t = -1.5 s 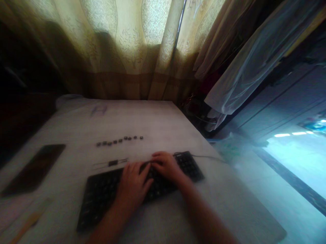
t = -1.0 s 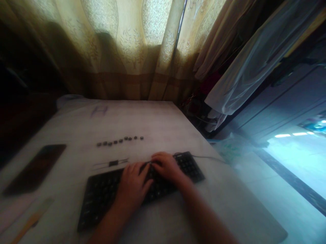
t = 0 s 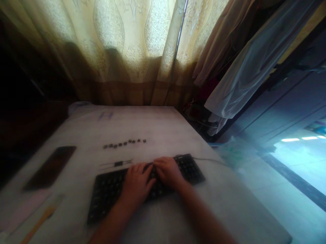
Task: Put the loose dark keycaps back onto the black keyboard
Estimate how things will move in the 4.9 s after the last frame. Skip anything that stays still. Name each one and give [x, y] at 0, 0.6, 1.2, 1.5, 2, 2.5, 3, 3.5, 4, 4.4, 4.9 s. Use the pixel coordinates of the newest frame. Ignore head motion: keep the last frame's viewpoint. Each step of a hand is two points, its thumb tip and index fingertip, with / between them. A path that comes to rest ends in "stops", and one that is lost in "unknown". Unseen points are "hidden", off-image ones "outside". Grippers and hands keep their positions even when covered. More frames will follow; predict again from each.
black keyboard: [148, 184] [146, 183] [143, 188] [146, 179] [140, 187] stops
dark keycap: [145, 141] [145, 141] [145, 141] [145, 141] [145, 141] [145, 141] [145, 141] [143, 145] [138, 167] stops
left hand: [152, 179]/[152, 166] [98, 202]/[96, 184] [78, 218]/[83, 199] outside/[35, 200] [57, 177]/[76, 163] [97, 191]/[100, 177] [82, 193]/[85, 178] [89, 193]/[93, 181] [113, 198]/[119, 188] [135, 186]/[136, 171] [136, 187]/[136, 172]
right hand: [157, 168]/[152, 165] [191, 162]/[190, 156] [194, 163]/[189, 161] [194, 163]/[189, 162] [184, 152]/[181, 147] [152, 144]/[150, 141] [145, 142]/[145, 140] [144, 146]/[143, 144] [139, 171]/[136, 168] stops

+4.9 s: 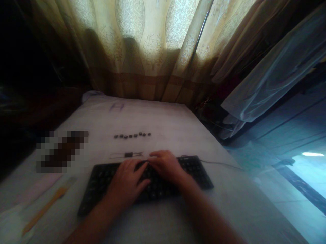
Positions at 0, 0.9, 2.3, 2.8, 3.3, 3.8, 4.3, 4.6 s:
dark keycap: [149, 134] [149, 134] [149, 134] [149, 134] [149, 134] [150, 138] stops
left hand: [146, 179]/[147, 164] [146, 179]/[147, 165] [143, 176]/[145, 163] [126, 164]/[128, 163] stops
right hand: [149, 163]/[146, 162] [146, 170]/[147, 165] [150, 163]/[146, 164] [151, 149]/[153, 155] [152, 136]/[151, 132] [150, 137]/[152, 141] [155, 138]/[151, 137] [152, 140]/[150, 139]

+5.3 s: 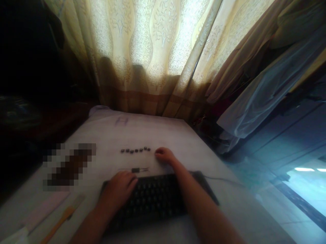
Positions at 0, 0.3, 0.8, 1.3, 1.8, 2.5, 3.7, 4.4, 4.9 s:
dark keycap: [156, 154] [156, 152] [152, 173] [151, 177] [152, 177] [151, 177] [151, 177] hidden hidden
left hand: [135, 179]/[136, 181] [135, 179]/[136, 180] [136, 179]/[137, 178] [144, 186]/[151, 179] [145, 187]/[150, 180] [146, 188]/[150, 181] [147, 189]/[150, 182] [147, 188]/[150, 182] [143, 183]/[147, 181]
right hand: [156, 154]/[154, 152] [156, 154]/[155, 152] [154, 176]/[150, 172] [153, 180]/[151, 178] [155, 179]/[151, 178] [154, 179]/[149, 178] [157, 180]/[149, 178] [157, 178]/[150, 177] [156, 175]/[150, 173]

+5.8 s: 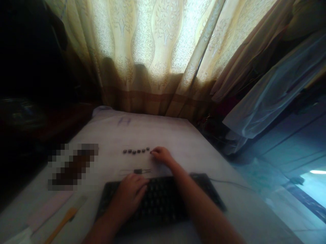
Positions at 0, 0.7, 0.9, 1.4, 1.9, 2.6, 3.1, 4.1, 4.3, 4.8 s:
dark keycap: [151, 152] [149, 179] [148, 178] [150, 179] [149, 181] [150, 181] [149, 181] [148, 181] [149, 181] hidden
right hand: [152, 153]/[150, 154] [149, 181]/[147, 180] [149, 183]/[147, 179] [152, 182]/[149, 180] [151, 183]/[147, 180] [151, 182]/[147, 180] [152, 182]/[148, 181] [152, 182]/[148, 181] [153, 181]/[148, 180] [151, 180]/[150, 182]

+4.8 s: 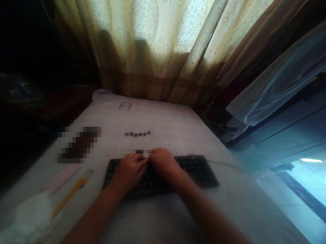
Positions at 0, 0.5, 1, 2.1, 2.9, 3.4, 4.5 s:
right hand: [151, 159]/[151, 161] [152, 160]/[150, 160] [152, 161]/[149, 159] [153, 160]/[150, 160] [152, 161]/[148, 162] [156, 156]/[151, 157] [150, 134]/[149, 132]

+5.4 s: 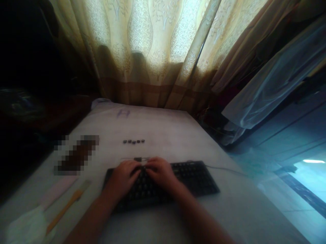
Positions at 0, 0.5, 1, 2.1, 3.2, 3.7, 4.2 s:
dark keycap: [143, 141] [143, 141] [143, 141] [143, 141] [143, 141] [140, 154] [136, 168]
left hand: [139, 170]/[141, 166] [140, 170]/[143, 168] [141, 169]/[144, 168] [139, 169]/[142, 170] [111, 157]/[114, 158] [113, 158]/[115, 159] [128, 167]/[128, 159]
right hand: [147, 170]/[143, 166] [145, 170]/[141, 166] [147, 169]/[142, 165] [149, 166]/[143, 166] [144, 142]/[144, 141] [143, 156]/[141, 155] [138, 171]/[136, 169]

